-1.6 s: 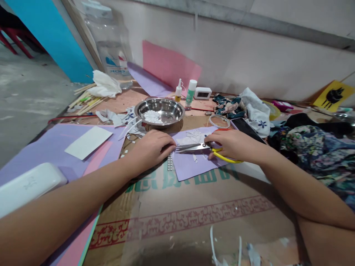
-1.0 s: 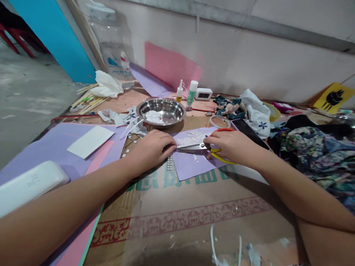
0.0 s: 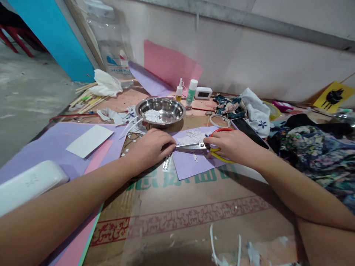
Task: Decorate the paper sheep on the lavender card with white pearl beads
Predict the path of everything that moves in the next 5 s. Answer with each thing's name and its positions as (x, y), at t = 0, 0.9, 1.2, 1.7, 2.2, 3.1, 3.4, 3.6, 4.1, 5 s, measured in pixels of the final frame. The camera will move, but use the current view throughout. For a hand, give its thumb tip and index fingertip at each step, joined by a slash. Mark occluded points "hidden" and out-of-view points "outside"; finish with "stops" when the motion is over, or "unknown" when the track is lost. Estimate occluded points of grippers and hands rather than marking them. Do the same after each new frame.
scissors with red and yellow handles: (209, 146) (222, 124) (226, 124) stops
left hand: (175, 145)/(174, 146) (175, 144)/(175, 145) (177, 144)/(176, 142) (178, 142)/(178, 140) (179, 143)/(178, 141) (179, 148)/(178, 145) (182, 153)/(184, 146) (182, 154)/(186, 145) (182, 153)/(186, 151) (182, 155)/(187, 151)
right hand: (207, 151)/(207, 146) (226, 127)/(221, 120) (214, 123)/(211, 125) (179, 146)/(179, 144) (180, 144)/(179, 145) (189, 142)/(188, 147) (189, 142)/(188, 145) (191, 138)/(188, 141) (189, 143)/(187, 146) (191, 141)/(186, 144)

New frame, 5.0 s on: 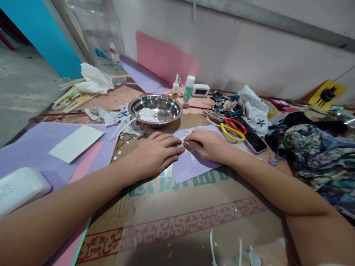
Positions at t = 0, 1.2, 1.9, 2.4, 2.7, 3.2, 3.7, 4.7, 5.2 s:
clear strip of white pearl beads: (163, 174) (163, 174) (163, 174) (163, 174) (164, 165) (173, 161) (174, 162) (179, 160) (177, 160)
left hand: (179, 157)/(184, 152) (179, 157)/(184, 151) (166, 141)/(175, 139) (165, 156)/(172, 150) (165, 153)/(170, 149) (173, 146)/(176, 137) (174, 147)/(176, 138) (176, 148)/(178, 144) (174, 146)/(172, 144)
right hand: (189, 142)/(183, 145) (189, 139)/(185, 142) (188, 145)/(188, 150) (188, 145)/(188, 151) (188, 147)/(187, 151) (185, 148)/(184, 152) (186, 143)/(182, 148) (182, 150)/(177, 150) (180, 150)/(178, 151)

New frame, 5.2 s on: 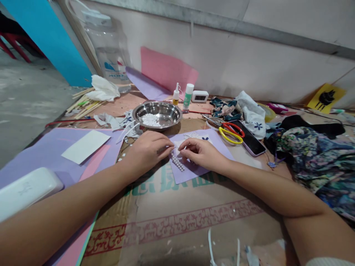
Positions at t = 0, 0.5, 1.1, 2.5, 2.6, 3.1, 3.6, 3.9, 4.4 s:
scissors with red and yellow handles: (223, 129) (223, 129) (223, 129) (206, 149) (206, 149) (205, 147) (204, 148) (204, 148) (220, 124)
clear strip of white pearl beads: (177, 162) (167, 166) (166, 165) (164, 165) stops
left hand: (174, 148)/(172, 147) (169, 148)/(170, 151) (170, 148)/(171, 149) (170, 146)/(170, 149) (170, 146)/(170, 150) (170, 145)/(170, 149) (170, 147)/(170, 150) (170, 146)/(170, 149) (168, 141)/(169, 143)
right hand: (179, 152)/(178, 153) (178, 167)/(175, 169) (201, 139)/(199, 139) (206, 161)/(202, 148) (206, 160)/(204, 151) (204, 155)/(202, 147) (204, 155)/(202, 150) (205, 155)/(202, 150) (221, 128)/(217, 123)

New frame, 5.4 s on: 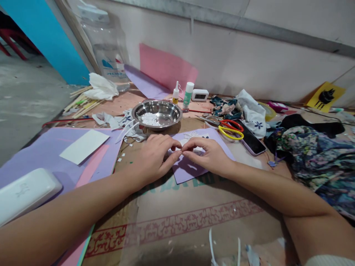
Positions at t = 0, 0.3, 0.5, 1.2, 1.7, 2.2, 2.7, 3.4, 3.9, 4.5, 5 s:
clear strip of white pearl beads: hidden hidden hidden hidden hidden hidden hidden hidden hidden (167, 153) (159, 167)
left hand: (181, 152)/(180, 151) (180, 154)/(179, 152) (180, 158)/(180, 156) (179, 158)/(181, 156) (180, 158)/(181, 157) (179, 158)/(181, 156) (179, 158)/(181, 156) (178, 157)/(180, 149) (177, 157)/(179, 141) (164, 157)/(166, 145) (160, 162)/(168, 152)
right hand: (183, 152)/(182, 155) (188, 144)/(186, 147) (189, 143)/(188, 145) (189, 147)/(189, 152) (190, 146)/(189, 152) (190, 147)/(189, 151) (188, 148)/(187, 151) (187, 150)/(183, 150) (186, 150)/(185, 152) (191, 146)/(183, 145) (192, 151)/(183, 153)

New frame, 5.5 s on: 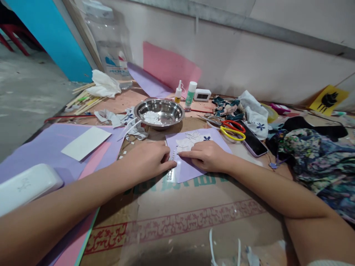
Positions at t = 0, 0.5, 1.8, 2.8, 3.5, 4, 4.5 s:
scissors with red and yellow handles: (225, 127) (225, 127) (223, 123) (200, 136) (193, 144) (193, 144) (221, 121)
clear strip of white pearl beads: (171, 166) (169, 170) (165, 169) stops
left hand: (175, 162)/(163, 163) (176, 157)/(172, 154) (175, 141)/(174, 145) (168, 130)/(166, 136) (168, 134)/(167, 138) (168, 134)/(167, 138) (172, 137)/(172, 142)
right hand: (190, 156)/(179, 156) (188, 156)/(177, 156) (220, 127)/(214, 122) (186, 144)/(189, 130) (183, 152)/(184, 139) (185, 152)/(184, 140) (217, 130)/(216, 121)

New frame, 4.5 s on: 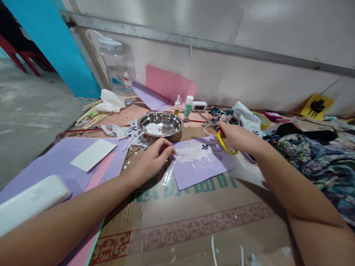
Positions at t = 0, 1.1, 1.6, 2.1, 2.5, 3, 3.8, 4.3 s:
scissors with red and yellow handles: (217, 130) (224, 137) stops
left hand: (173, 146)/(173, 151) (182, 156)/(180, 156) (182, 159)/(180, 156) (184, 169)/(185, 162) stops
right hand: (215, 138)/(213, 130) (183, 158)/(183, 158) (184, 160)/(183, 162) (191, 152)/(189, 155) (191, 153)/(190, 155) (191, 152)/(189, 156) (195, 150)/(191, 153) (211, 125)/(207, 126)

